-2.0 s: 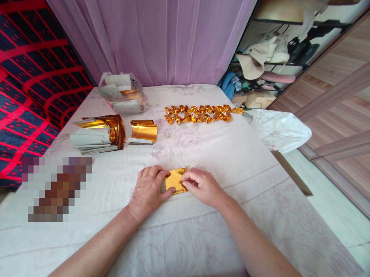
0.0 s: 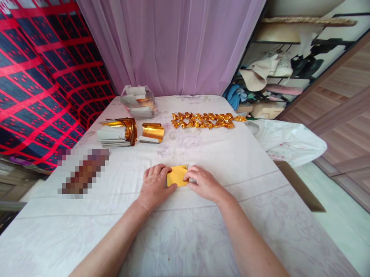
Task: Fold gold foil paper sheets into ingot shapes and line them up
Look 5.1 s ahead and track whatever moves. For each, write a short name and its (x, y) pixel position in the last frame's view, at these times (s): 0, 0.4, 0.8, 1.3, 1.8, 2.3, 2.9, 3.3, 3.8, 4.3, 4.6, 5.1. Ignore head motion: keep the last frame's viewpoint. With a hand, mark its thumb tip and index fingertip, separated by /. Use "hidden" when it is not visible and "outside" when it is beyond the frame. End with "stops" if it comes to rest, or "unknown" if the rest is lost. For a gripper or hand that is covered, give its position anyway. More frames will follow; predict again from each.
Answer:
gold foil paper sheet: (177, 176) (178, 177) (177, 176) (177, 176) (178, 177) (177, 175) (177, 176) (179, 177) (177, 171) (178, 166) stops
left hand: (173, 183)/(172, 171) (168, 184)/(172, 171) (167, 184)/(172, 171) (167, 184)/(172, 171) (166, 185)/(172, 171) (166, 185)/(171, 171) (165, 185)/(171, 171) (164, 186)/(172, 171) (164, 178)/(170, 169) (174, 186)/(177, 175) stops
right hand: (191, 182)/(184, 181) (191, 183)/(185, 182) (179, 182)/(185, 183) (180, 185)/(186, 182) (192, 184)/(191, 182) (181, 180)/(184, 182) (188, 184)/(187, 183) (199, 184)/(190, 182) (186, 179)/(182, 179) (183, 178)/(179, 178) (184, 179)/(181, 178) (181, 172)/(174, 167)

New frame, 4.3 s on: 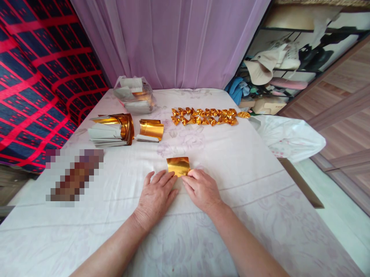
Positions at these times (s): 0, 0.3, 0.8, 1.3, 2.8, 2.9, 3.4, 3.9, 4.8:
left hand: (175, 189)/(178, 177) (175, 189)/(178, 177) (175, 188)/(175, 178) (176, 189)/(176, 179) (178, 185)/(179, 174) (177, 183)/(179, 175) (173, 179)/(177, 175) stops
right hand: (184, 180)/(181, 180) (186, 181)/(182, 179) (182, 174)/(175, 168) (182, 163)/(181, 158) (184, 161)/(184, 160) stops

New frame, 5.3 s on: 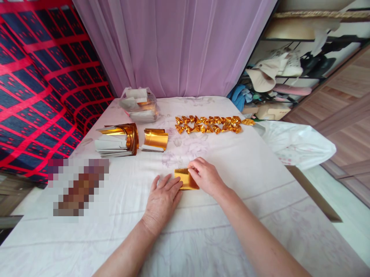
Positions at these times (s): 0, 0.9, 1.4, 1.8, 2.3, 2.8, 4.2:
left hand: (179, 191)/(183, 183) (181, 184)/(181, 182) (174, 184)/(180, 180) (175, 184)/(181, 180) (174, 185)/(181, 180) (175, 186)/(180, 175) (174, 187)/(177, 173)
right hand: (191, 170)/(188, 171) (186, 184)/(187, 186) (193, 183)/(187, 185) (185, 184)/(186, 184) (203, 181)/(198, 177) (180, 193)/(182, 173) (186, 196)/(188, 175)

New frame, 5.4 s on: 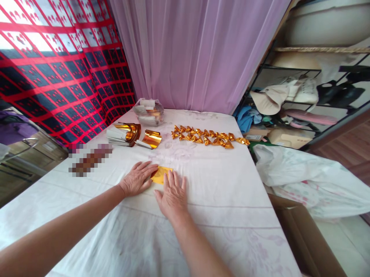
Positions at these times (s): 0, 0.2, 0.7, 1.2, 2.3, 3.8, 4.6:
right hand: (155, 190)/(164, 174) (155, 191)/(164, 174) (156, 192)/(165, 176) (159, 192)/(166, 176) (161, 194)/(167, 177) (158, 192)/(163, 176) (157, 189)/(163, 176)

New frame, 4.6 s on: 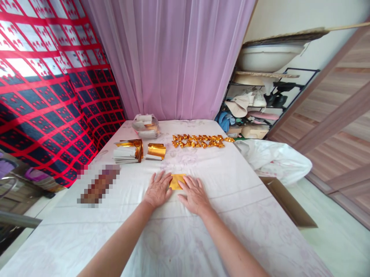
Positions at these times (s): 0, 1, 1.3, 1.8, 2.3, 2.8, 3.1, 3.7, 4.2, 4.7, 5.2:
right hand: (178, 195)/(178, 183) (179, 196)/(177, 188) (181, 195)/(177, 190) (183, 196)/(178, 191) (183, 194)/(179, 191) (185, 194)/(179, 191) (184, 194)/(179, 191) (184, 193)/(180, 191) (185, 193)/(180, 191) (185, 192)/(180, 190) (181, 196)/(177, 192)

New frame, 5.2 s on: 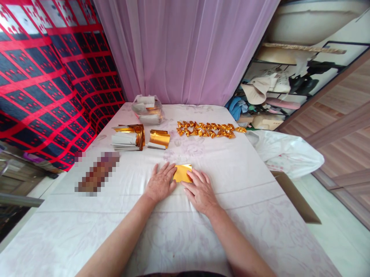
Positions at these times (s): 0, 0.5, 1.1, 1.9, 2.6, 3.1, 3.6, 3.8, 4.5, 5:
left hand: (173, 180)/(177, 169) (173, 180)/(178, 169) (175, 182)/(175, 177) (173, 179)/(174, 180) stops
right hand: (185, 189)/(181, 184) (195, 185)/(192, 185) (195, 184)/(191, 180) (189, 180)/(187, 179) (192, 180)/(192, 181) stops

